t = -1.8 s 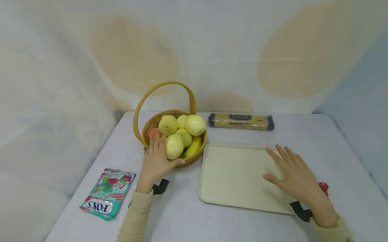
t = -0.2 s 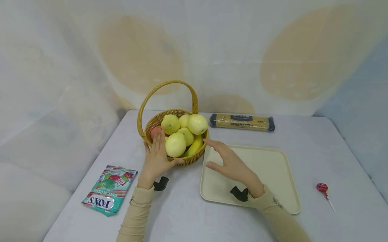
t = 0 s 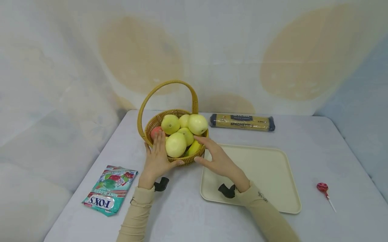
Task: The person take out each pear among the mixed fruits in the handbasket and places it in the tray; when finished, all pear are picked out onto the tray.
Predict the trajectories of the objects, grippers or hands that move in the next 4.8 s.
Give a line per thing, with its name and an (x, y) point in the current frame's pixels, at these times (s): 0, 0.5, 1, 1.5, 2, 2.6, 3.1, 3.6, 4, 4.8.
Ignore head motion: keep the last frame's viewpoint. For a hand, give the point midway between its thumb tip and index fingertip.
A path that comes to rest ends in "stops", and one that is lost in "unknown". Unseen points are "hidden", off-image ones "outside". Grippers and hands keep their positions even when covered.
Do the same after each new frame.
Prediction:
yellow-green pear: (176, 145) (176, 145) (176, 144) (176, 144) (185, 140) (209, 138) (221, 141) (223, 144) (217, 144) (215, 148)
right hand: (194, 147) (183, 140) (176, 139) (174, 141) (184, 137) (209, 135) (222, 138) (222, 140) (217, 139) (210, 125)

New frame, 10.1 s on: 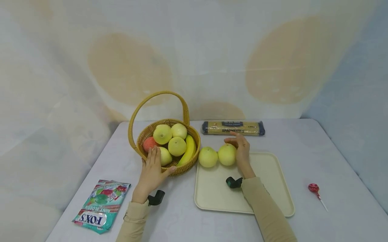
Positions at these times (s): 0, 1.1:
right hand: (234, 134) (226, 124)

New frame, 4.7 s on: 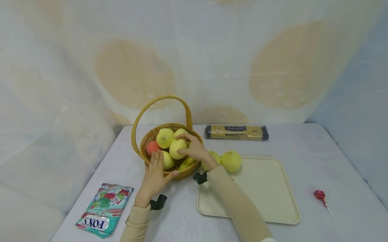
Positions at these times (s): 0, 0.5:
yellow-green pear: (178, 149) (181, 140)
right hand: (177, 144) (184, 135)

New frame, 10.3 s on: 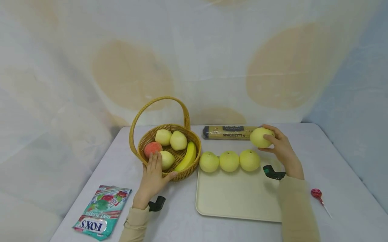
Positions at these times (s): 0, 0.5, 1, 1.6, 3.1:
yellow-green pear: (261, 138) (272, 149) (274, 156) (271, 160) (271, 161)
right hand: (263, 128) (273, 138) (275, 146) (274, 151) (207, 134)

